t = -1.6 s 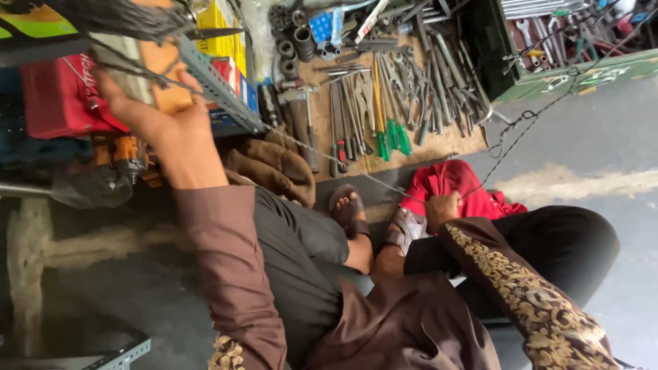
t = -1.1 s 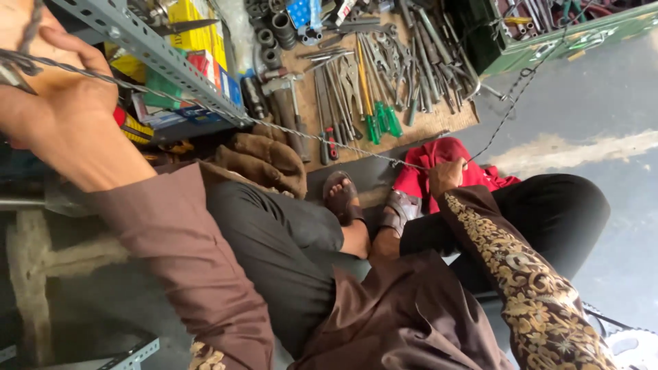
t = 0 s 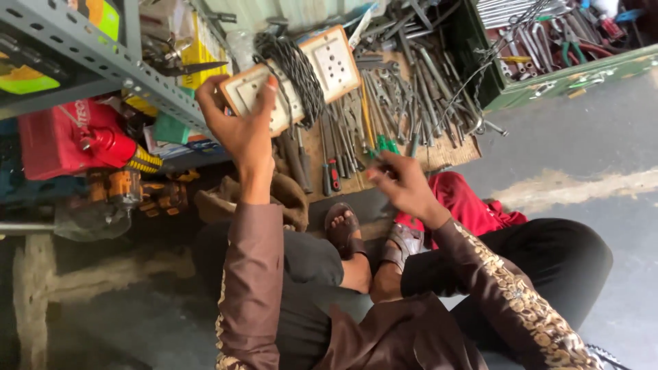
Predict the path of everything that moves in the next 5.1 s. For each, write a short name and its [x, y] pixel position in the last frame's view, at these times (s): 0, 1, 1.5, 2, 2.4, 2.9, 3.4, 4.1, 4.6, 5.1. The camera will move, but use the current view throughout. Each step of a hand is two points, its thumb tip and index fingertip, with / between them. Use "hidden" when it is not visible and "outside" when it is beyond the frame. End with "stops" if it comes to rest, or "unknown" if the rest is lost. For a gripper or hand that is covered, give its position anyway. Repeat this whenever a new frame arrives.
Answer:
orange and white extension socket board: [291, 81] [379, 137] [374, 145] [367, 148] [366, 129] [370, 131] [318, 103] [339, 115] [315, 117] [301, 118]
black twisted power cord: [386, 166] [463, 82] [465, 81] [460, 88] [469, 80] [481, 70] [413, 182] [372, 177] [338, 174] [347, 171]
left hand: [265, 78]/[228, 78] [380, 139]/[337, 104] [375, 143]/[333, 111] [364, 139]/[328, 109] [355, 119]/[328, 95] [373, 150]/[363, 127] [308, 124]/[311, 112] [360, 147]/[334, 120] [305, 129]/[294, 118] [301, 132]/[284, 116]
right hand: [369, 174]/[374, 167] [367, 178]/[385, 101] [369, 164]/[378, 115] [358, 185]/[373, 116] [364, 166]/[382, 91] [368, 174]/[409, 82] [338, 202]/[335, 181] [397, 157]/[396, 147] [352, 189]/[338, 159] [345, 176]/[360, 172]

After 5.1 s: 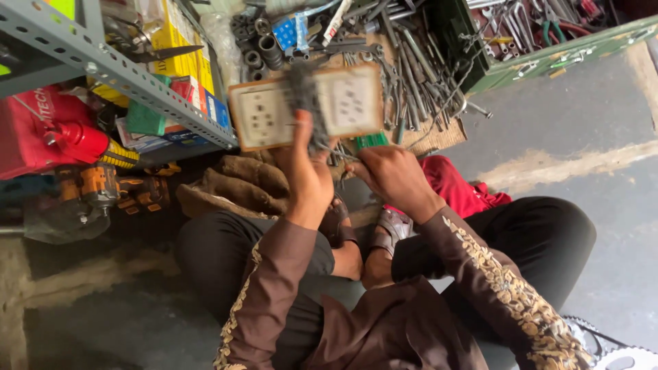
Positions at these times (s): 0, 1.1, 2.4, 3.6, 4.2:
orange and white extension socket board: [305, 107] [142, 80] [357, 123] [350, 105] [353, 83]
black twisted power cord: [352, 161] [348, 237] [440, 72] hidden [525, 54]
left hand: [306, 121]/[288, 104] [126, 67]/[139, 53] [375, 143]/[347, 102] [369, 135]/[345, 109] [370, 128]/[368, 104]
right hand: [349, 167]/[364, 163] [358, 246]/[356, 239] [454, 58]/[441, 68] [419, 138]/[425, 130] [396, 152]/[415, 115]

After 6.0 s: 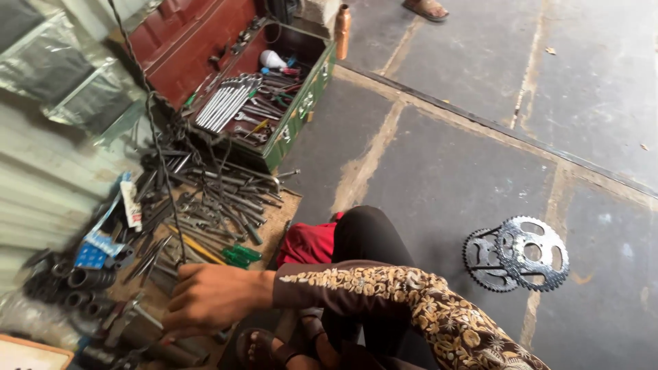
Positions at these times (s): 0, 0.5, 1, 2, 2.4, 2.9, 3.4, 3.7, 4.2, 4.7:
orange and white extension socket board: hidden outside outside outside outside [135, 291] [139, 317] [97, 337] [113, 327] [153, 338]
black twisted power cord: [173, 211] [230, 231] [285, 251] [324, 183] [254, 193] [218, 114] [199, 258] [199, 166] [183, 167] [183, 145]
right hand: [170, 349]/[185, 327] [195, 369]/[223, 340] [285, 245]/[307, 239] [325, 188]/[315, 178] [210, 349]/[184, 337] [229, 307]/[213, 294] [192, 272]/[198, 259] [189, 332]/[170, 297] [206, 358]/[155, 357] [209, 273]/[178, 249]

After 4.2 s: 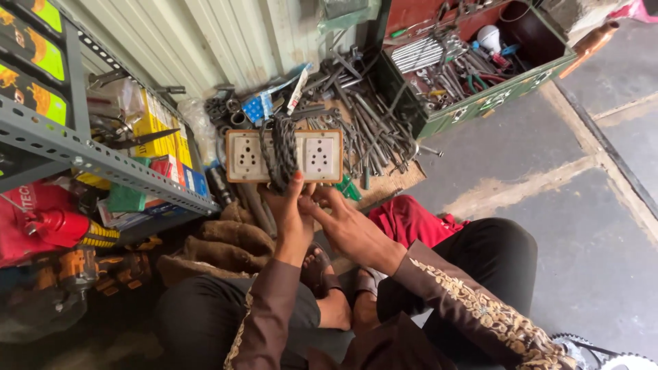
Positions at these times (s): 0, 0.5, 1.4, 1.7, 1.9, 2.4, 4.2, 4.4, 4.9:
orange and white extension socket board: [284, 155] [305, 186] [344, 216] [363, 227] [368, 230] [369, 234] hidden [360, 250] [419, 285]
black twisted power cord: [437, 72] [450, 52] [420, 131] [428, 136] [415, 143] [428, 138] [423, 149] [423, 157] [412, 152]
left hand: [292, 180]/[263, 162] [274, 213]/[284, 192] [309, 229]/[311, 220] [337, 236]/[324, 210] [342, 238]/[337, 220] [350, 234]/[344, 219] unknown
right hand: [327, 230]/[304, 199] [370, 172]/[372, 136] [420, 131]/[404, 127] [426, 134]/[409, 145] [409, 144]/[397, 148] [428, 139]/[415, 145] [389, 198]/[388, 208] [392, 194]/[389, 204] [390, 209]/[391, 210]

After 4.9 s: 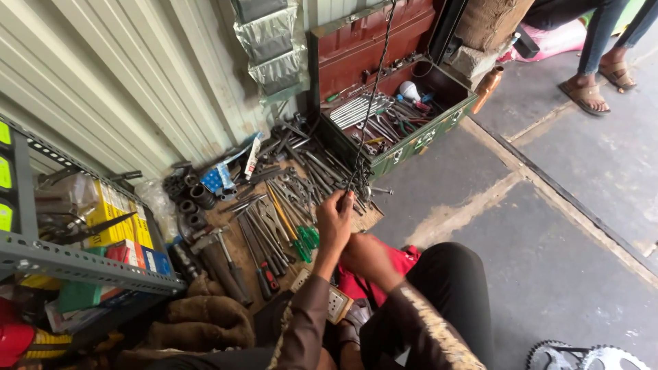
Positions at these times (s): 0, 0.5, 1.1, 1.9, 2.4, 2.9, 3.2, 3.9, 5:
black twisted power cord: [355, 185] [366, 170] [379, 156] [374, 177] [368, 168] [369, 193] [370, 195] [385, 196] [365, 178]
left hand: [355, 194]/[356, 203] [355, 198]/[355, 210] [366, 206]/[367, 214] [367, 166]/[367, 172] [355, 166]/[355, 163] [371, 184]/[366, 185] [370, 184]/[365, 184] [374, 188]/[366, 193] [357, 178]/[356, 173]
right hand: [348, 241]/[349, 242] [370, 131]/[370, 139] [383, 117]/[386, 122] [377, 179]/[390, 174] [391, 182]/[390, 172] [376, 202]/[380, 203] [378, 202]/[378, 200] [403, 188]/[398, 188] [379, 193]/[382, 182]

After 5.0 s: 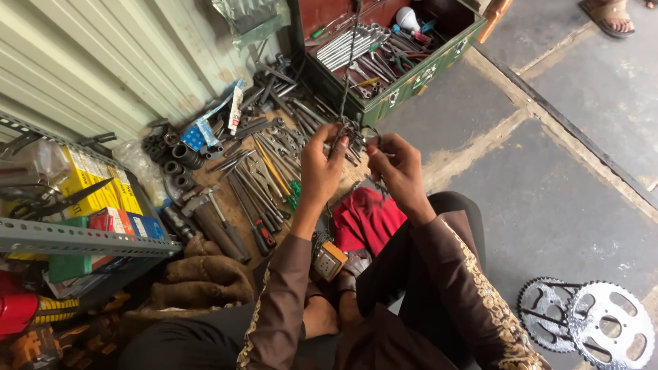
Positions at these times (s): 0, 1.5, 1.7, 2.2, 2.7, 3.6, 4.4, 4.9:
black twisted power cord: [355, 136] [354, 128] [351, 131] [353, 147] [346, 140] [330, 143] [329, 136] [325, 129]
left hand: [346, 137]/[345, 131] [355, 144]/[354, 147] [356, 153]/[356, 152] [367, 168]/[363, 155] [335, 130]/[327, 126] [309, 118]/[312, 124] [302, 123]/[309, 117] [284, 118]/[288, 126]
right hand: [371, 152]/[373, 139] [361, 133]/[370, 132] [363, 134]/[366, 132] [362, 141]/[354, 136] [356, 141]/[347, 133] [339, 155]/[340, 162] [355, 138]/[359, 146] [391, 118]/[392, 124]

